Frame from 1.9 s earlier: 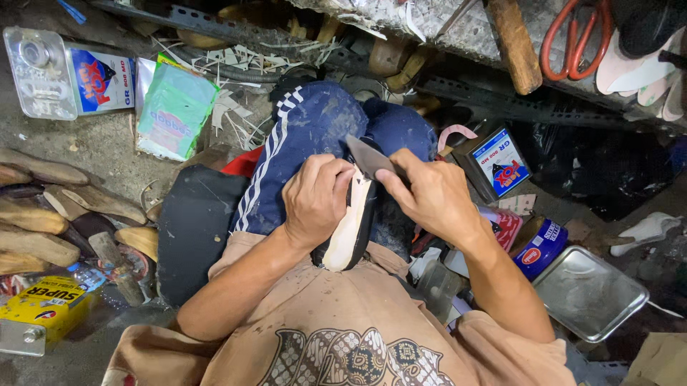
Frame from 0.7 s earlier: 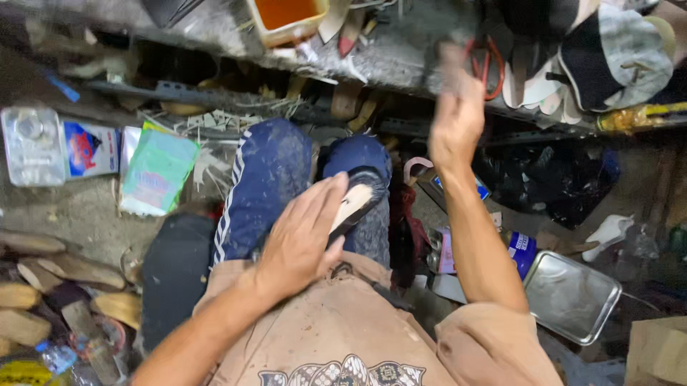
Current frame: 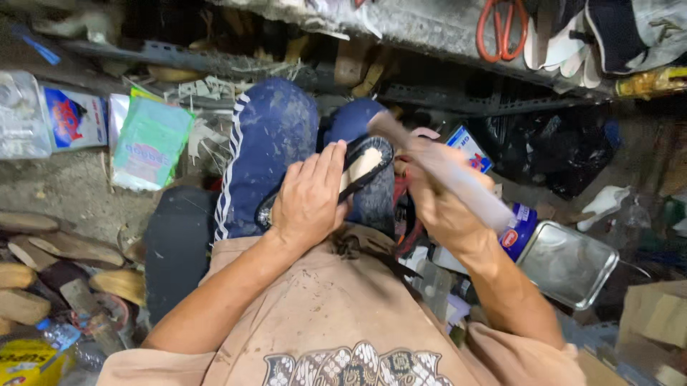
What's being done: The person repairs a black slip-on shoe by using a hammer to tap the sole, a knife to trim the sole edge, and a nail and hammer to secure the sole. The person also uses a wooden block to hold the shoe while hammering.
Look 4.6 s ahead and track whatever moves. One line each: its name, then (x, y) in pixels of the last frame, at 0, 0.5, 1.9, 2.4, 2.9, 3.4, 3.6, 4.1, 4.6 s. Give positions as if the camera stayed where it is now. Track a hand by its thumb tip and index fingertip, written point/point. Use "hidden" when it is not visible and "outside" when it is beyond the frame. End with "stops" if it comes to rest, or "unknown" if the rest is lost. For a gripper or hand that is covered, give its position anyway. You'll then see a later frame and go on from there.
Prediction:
black shoe on wooden last: (327, 184) (332, 181) (336, 170) (336, 171) (322, 160) (322, 149) (323, 148) (337, 143) (336, 141)
wooden-handled hammer: (440, 177) (450, 168) (418, 204) (489, 4) (502, 35) stops
left hand: (346, 198)/(342, 141) (349, 191)/(343, 142) (348, 184)/(354, 149) (356, 199)/(339, 137) (369, 187)/(370, 142) (367, 170)/(371, 144) (363, 166)/(369, 137) (360, 150)/(367, 128) (361, 149)/(367, 125)
right hand: (400, 165)/(394, 148) (403, 160)/(401, 147) (401, 198)/(404, 196) (473, 23)/outside (382, 178)/(378, 147) (378, 170)/(381, 143) (377, 166)/(382, 138) (407, 130)/(396, 109) (379, 151)/(390, 117)

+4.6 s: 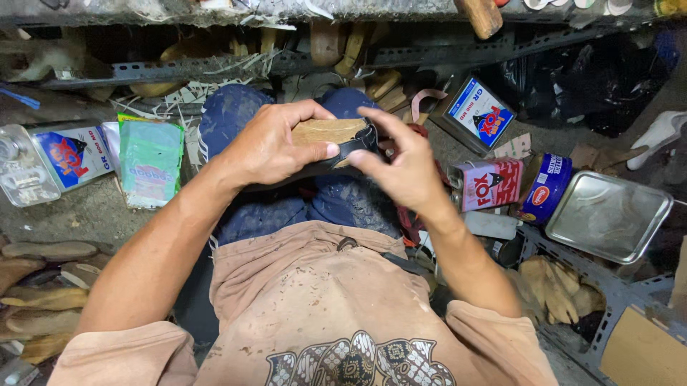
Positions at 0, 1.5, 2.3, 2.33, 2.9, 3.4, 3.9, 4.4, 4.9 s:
black shoe on wooden last: (306, 150) (292, 147) stops
left hand: (334, 154)/(337, 125) (322, 143)/(317, 126) (325, 153)/(327, 124) (326, 153)/(327, 125) (330, 152)/(330, 126) (332, 148)/(327, 133) stops
right hand: (353, 153)/(362, 110) outside (361, 150)/(365, 151) (362, 150)/(365, 151) outside outside outside outside outside

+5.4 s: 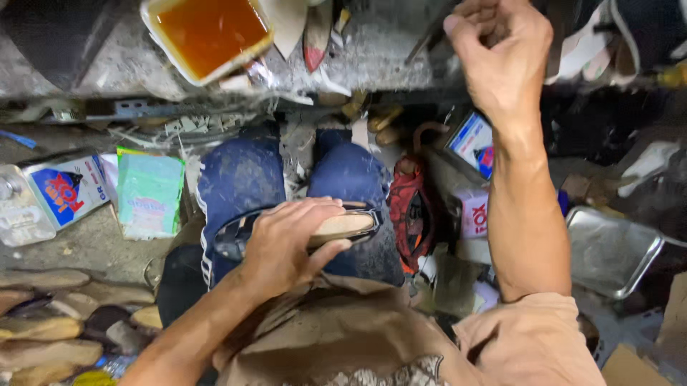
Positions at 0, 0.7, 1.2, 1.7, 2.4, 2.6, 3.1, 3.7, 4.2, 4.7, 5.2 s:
black shoe on wooden last: (301, 228) (300, 242) (293, 242) (294, 237) (294, 237) (296, 227) (306, 216) (301, 217) (302, 214) (304, 217) (296, 223)
left hand: (349, 244)/(341, 212) (351, 256)/(348, 232) (345, 252)/(341, 227) (346, 254)/(345, 230) (344, 247)/(342, 223) (341, 234)/(339, 204) (343, 220)/(335, 197) (341, 219)/(331, 199) (337, 218)/(332, 198) (337, 221)/(337, 191) (339, 225)/(339, 197)
right hand: (454, 22)/(454, 21) (420, 182)/(422, 177) (405, 48)/(406, 57) (365, 249)/(360, 226) (366, 245)/(369, 208) (402, 190)/(401, 158) (474, 19)/outside outside outside (379, 216)/(376, 219) (378, 220)/(376, 224)

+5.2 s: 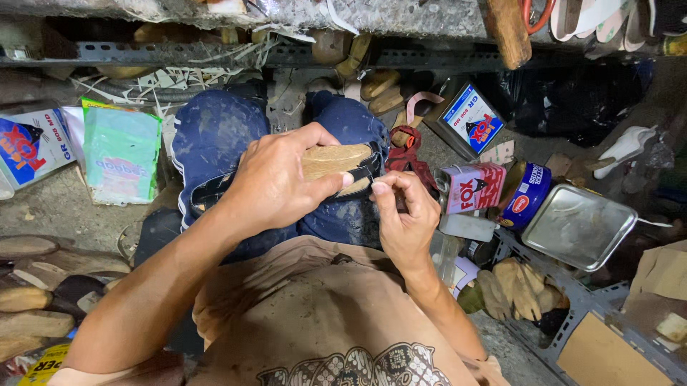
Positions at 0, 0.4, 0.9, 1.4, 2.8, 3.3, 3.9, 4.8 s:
black shoe on wooden last: (292, 180) (293, 180) (292, 174) (294, 177) (293, 167) (297, 173) (297, 166) (290, 168)
wooden-handled hammer: (507, 30) (507, 30) (507, 30) (507, 30) (435, 201) (445, 205) (385, 247) (436, 200)
small nail: (371, 179) (370, 177) (369, 158) hidden hidden hidden hidden hidden
left hand: (338, 184)/(338, 154) (338, 183)/(337, 155) (333, 179)/(334, 149) (334, 176)/(328, 149) (332, 164)/(328, 139) (313, 138)/(322, 141) (312, 121)/(320, 134) (305, 123)/(314, 137)
right hand: (379, 180)/(376, 185) (376, 177)/(376, 182) (374, 165)/(375, 170) (441, 105)/(440, 108) (402, 202)/(402, 191) (423, 208)/(414, 207) (357, 241)/(355, 218) (386, 195)/(382, 179)

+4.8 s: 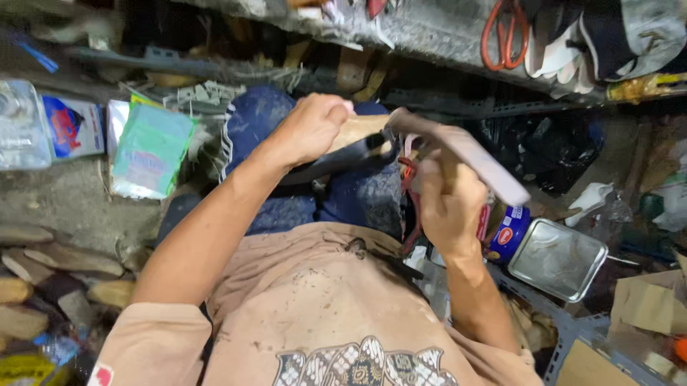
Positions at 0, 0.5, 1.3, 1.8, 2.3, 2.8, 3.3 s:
black shoe on wooden last: (327, 150) (324, 167) (331, 179) (342, 170) (339, 195) (341, 193) (343, 199)
wooden-handled hammer: (455, 159) (463, 178) (445, 209) (447, 201) (459, 122) (438, 142) (427, 159)
left hand: (347, 111)/(349, 127) (348, 156)/(353, 150) (372, 196)/(362, 158) (365, 182)/(353, 144) (358, 203)/(327, 158) (358, 205)/(326, 161) (364, 213)/(331, 163)
right hand: (414, 159)/(410, 149) (437, 183)/(429, 200) (434, 216)/(418, 216) (431, 206)/(418, 206) (446, 137)/(430, 134) (420, 155)/(409, 163) (408, 165)/(397, 176)

